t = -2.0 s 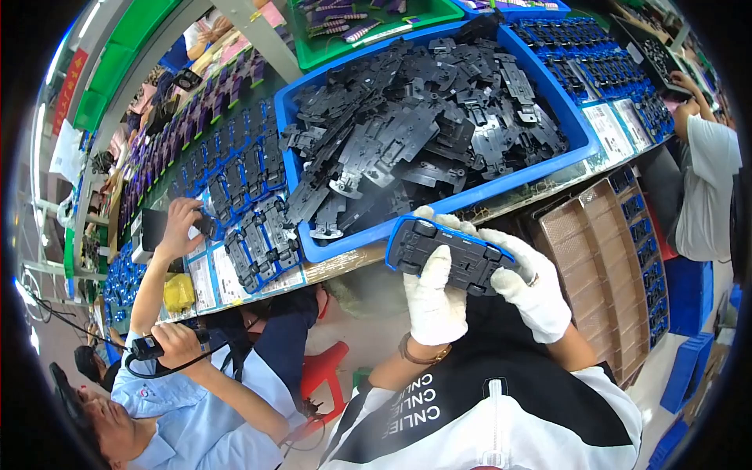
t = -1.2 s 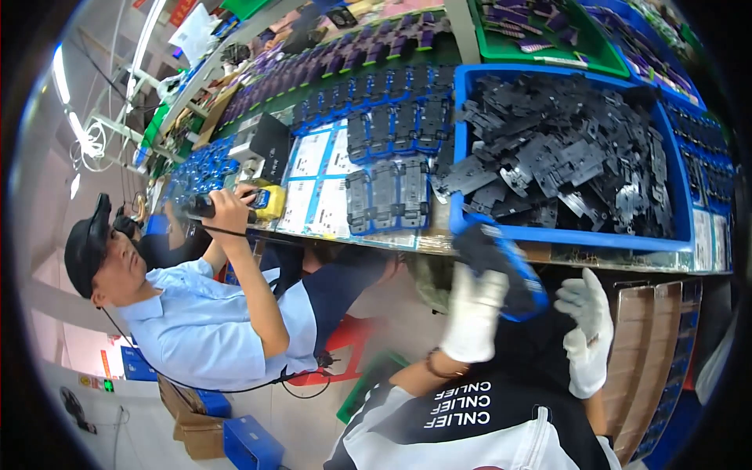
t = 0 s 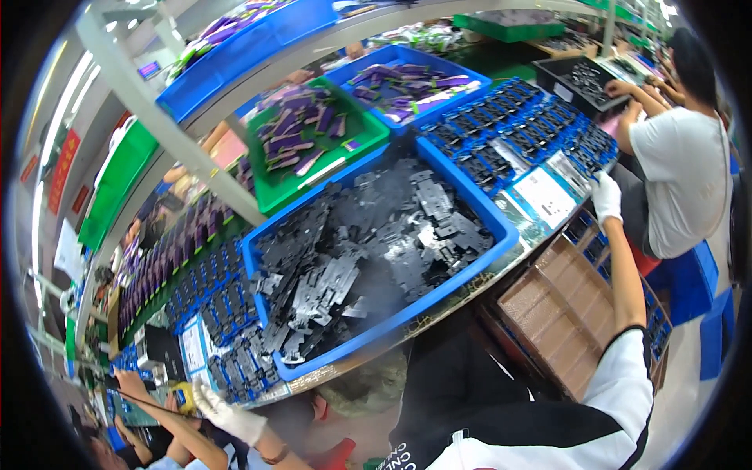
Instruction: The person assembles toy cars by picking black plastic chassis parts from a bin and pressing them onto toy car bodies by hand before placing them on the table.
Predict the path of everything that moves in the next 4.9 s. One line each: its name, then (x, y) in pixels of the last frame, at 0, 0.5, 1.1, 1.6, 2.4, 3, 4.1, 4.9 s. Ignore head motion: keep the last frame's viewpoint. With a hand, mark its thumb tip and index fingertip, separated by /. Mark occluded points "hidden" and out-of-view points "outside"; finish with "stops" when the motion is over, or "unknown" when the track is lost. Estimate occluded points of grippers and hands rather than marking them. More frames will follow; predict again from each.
blue toy car body: (584, 162) (422, 313) (379, 351) (360, 357) (366, 358) (342, 366) stops
black plastic chassis plate: hidden hidden hidden (381, 352) (376, 360) (352, 366) stops
left hand: (207, 390)/(196, 378) (407, 338)/(392, 293) (330, 368)/(363, 320) (323, 375)/(361, 322) (369, 363)/(349, 328) (350, 363)/(331, 341) (365, 367)/(329, 348) (365, 367)/(325, 348)
right hand: (592, 180)/(595, 179) (476, 326)/(470, 312) (430, 202)/(441, 187) (409, 374)/(382, 345) (408, 382)/(405, 333) (389, 382)/(384, 339) (398, 361)/(389, 332) (390, 361)/(385, 338)

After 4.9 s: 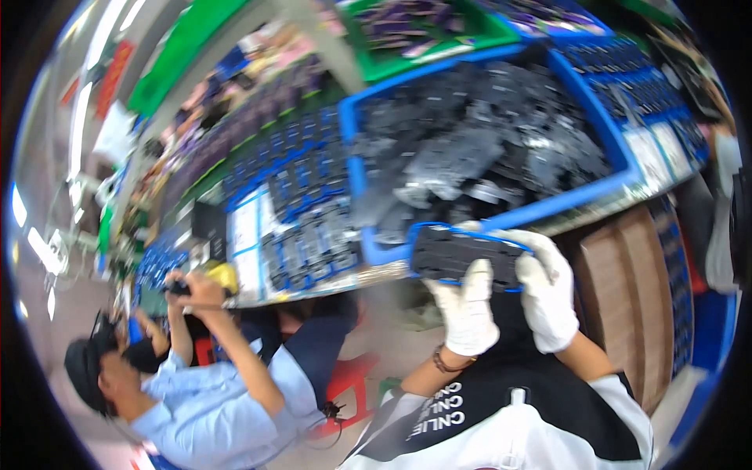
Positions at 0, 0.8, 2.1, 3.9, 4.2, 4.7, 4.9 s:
blue toy car body: hidden hidden (684, 140) (520, 247) (519, 244) (511, 243) (506, 240)
left hand: (486, 263)/(439, 232) (250, 218)/(244, 206) (536, 232)/(535, 212) (485, 237)/(496, 211) (460, 238)/(500, 206) (454, 256)/(495, 212) (457, 268)/(495, 214)
right hand: (519, 262)/(508, 236) (655, 217)/(657, 207) (693, 167)/(695, 164) (565, 128)/(570, 101) (583, 114)/(579, 86) (530, 283)/(516, 242) (521, 277)/(510, 236)

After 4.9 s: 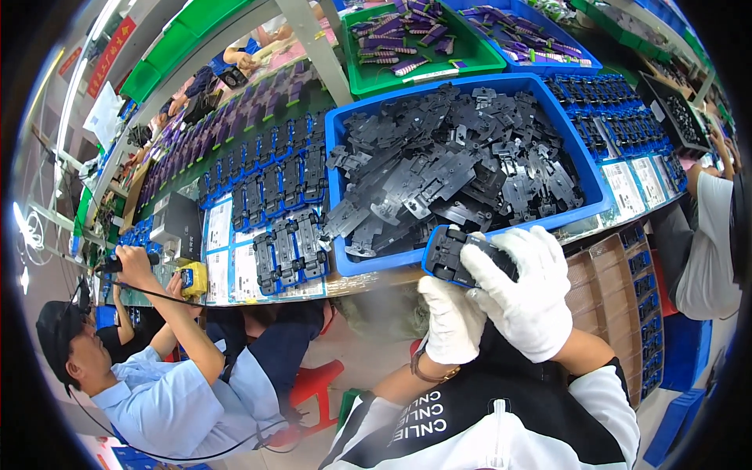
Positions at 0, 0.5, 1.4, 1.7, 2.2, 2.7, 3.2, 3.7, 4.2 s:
blue toy car body: (470, 258) (457, 269) (257, 244) (207, 231) hidden hidden hidden hidden hidden
black plastic chassis plate: (472, 260) (456, 273) (255, 247) (207, 231) hidden hidden hidden hidden hidden
blue toy car body: hidden hidden hidden hidden hidden (623, 146) (503, 238) (467, 263) (472, 265)
left hand: (420, 283)/(461, 233) (453, 266)/(437, 235) (256, 247)/(259, 232) (210, 226)/(208, 219) (212, 209)/(216, 208) (261, 234)/(263, 213) (482, 247)/(477, 207) (426, 263)/(445, 230) (426, 263)/(456, 233)
right hand: (484, 295)/(473, 255) (507, 301)/(509, 247) (520, 295)/(523, 262) (595, 276)/(593, 266) (629, 200)/(636, 187) (627, 153)/(632, 153) (546, 274)/(547, 256) (503, 167)/(512, 143) (577, 157)/(575, 139)

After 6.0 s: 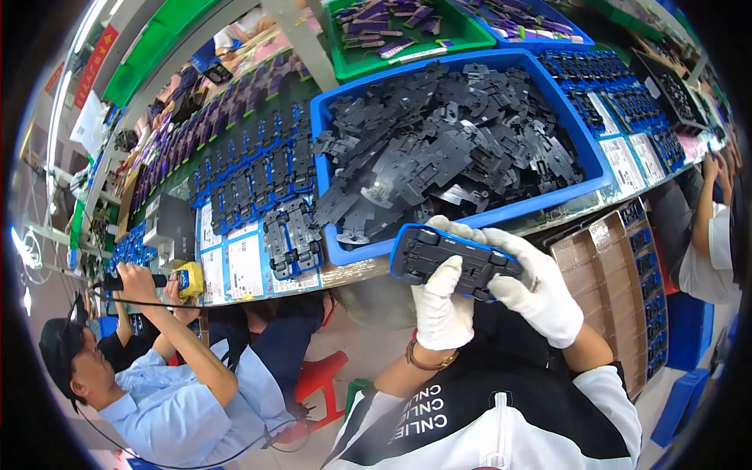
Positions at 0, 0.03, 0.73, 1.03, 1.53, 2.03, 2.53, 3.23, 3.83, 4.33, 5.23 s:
blue toy car body: (458, 261) (458, 263) (460, 269) (457, 274) (452, 272) (447, 270) (425, 273) (403, 278) (243, 258) hidden hidden
black plastic chassis plate: (458, 264) (458, 266) (459, 277) (454, 282) (450, 278) (445, 277) (426, 275) (403, 279) (243, 257) hidden hidden
left hand: (460, 265)/(439, 219) (459, 265)/(439, 220) (417, 269)/(432, 232) (417, 272)/(429, 238) (454, 265)/(431, 238) (412, 258)/(417, 233) (419, 267)/(416, 245) (398, 273)/(390, 249) (231, 252)/(225, 244) (239, 251)/(232, 241) (438, 248)/(448, 216)
right hand: (492, 286)/(489, 236) (492, 286)/(487, 237) (491, 306)/(494, 253) (494, 300)/(485, 253) (483, 301)/(475, 256) (476, 293)/(472, 256) (442, 313)/(476, 249) (447, 319)/(466, 264) (536, 285)/(535, 277) (619, 211)/(624, 206) (654, 183)/(657, 178)

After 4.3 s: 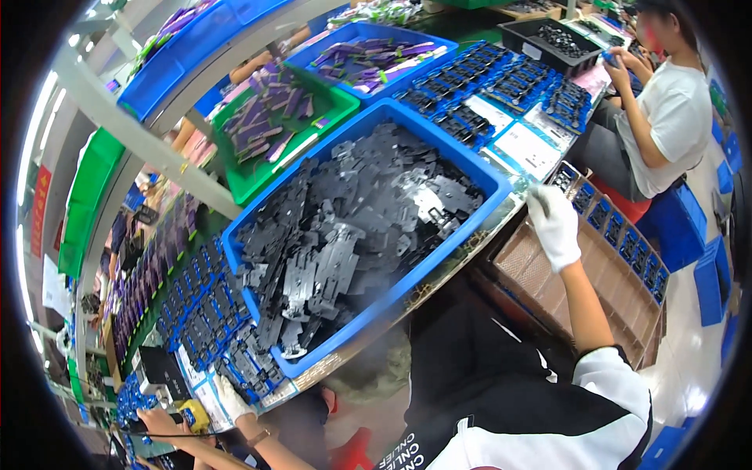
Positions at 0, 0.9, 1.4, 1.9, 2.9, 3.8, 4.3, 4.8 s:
blue toy car body: hidden (529, 124) (375, 321) (380, 329) (391, 331) (395, 332) (387, 331) (382, 341)
black plastic chassis plate: hidden hidden hidden hidden hidden (403, 332) (389, 332) (383, 344)
left hand: (224, 380)/(216, 373) (350, 343)/(351, 311) (343, 343)/(352, 297) (332, 350)/(355, 308) (331, 360)/(370, 304) (333, 367)/(373, 304) (380, 339)/(370, 305) (366, 348)/(352, 317)
right hand: (535, 199)/(538, 192) (559, 150)/(561, 143) (423, 244)/(426, 216) (445, 200)/(458, 194) (440, 207)/(420, 181) (432, 353)/(393, 326) (420, 346)/(387, 320) (427, 354)/(410, 309)

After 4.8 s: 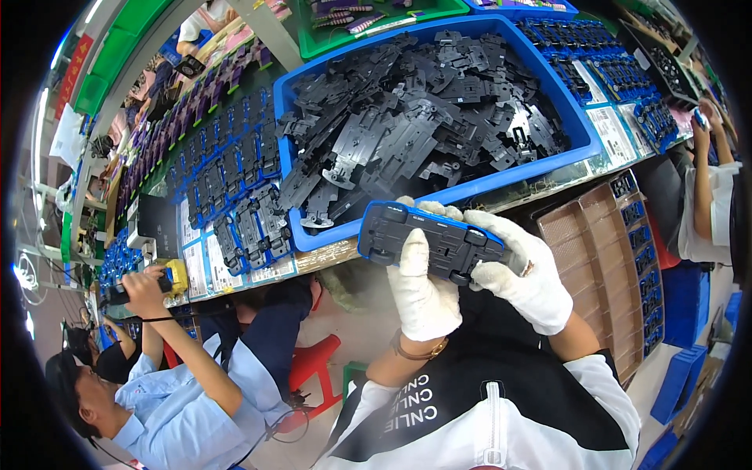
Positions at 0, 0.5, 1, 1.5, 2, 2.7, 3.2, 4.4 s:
blue toy car body: (432, 241) (412, 242) (410, 263) (416, 296) (209, 290) hidden hidden hidden
black plastic chassis plate: (432, 244) (412, 245) (410, 266) (414, 298) (209, 289) hidden hidden hidden
blue toy car body: hidden hidden hidden hidden hidden hidden (649, 136) (513, 255)
left hand: (415, 240)/(406, 201) (399, 233)/(397, 213) (399, 259)/(390, 234) (400, 302)/(402, 268) (202, 291)/(194, 279) (174, 232)/(170, 222) (179, 255)/(176, 247) (457, 273)/(494, 219)
right hand: (479, 275)/(471, 219) (462, 286)/(456, 224) (453, 298)/(452, 239) (463, 323)/(468, 273) (539, 282)/(537, 269) (591, 266)/(593, 257) (651, 155)/(660, 147) (530, 289)/(559, 247)

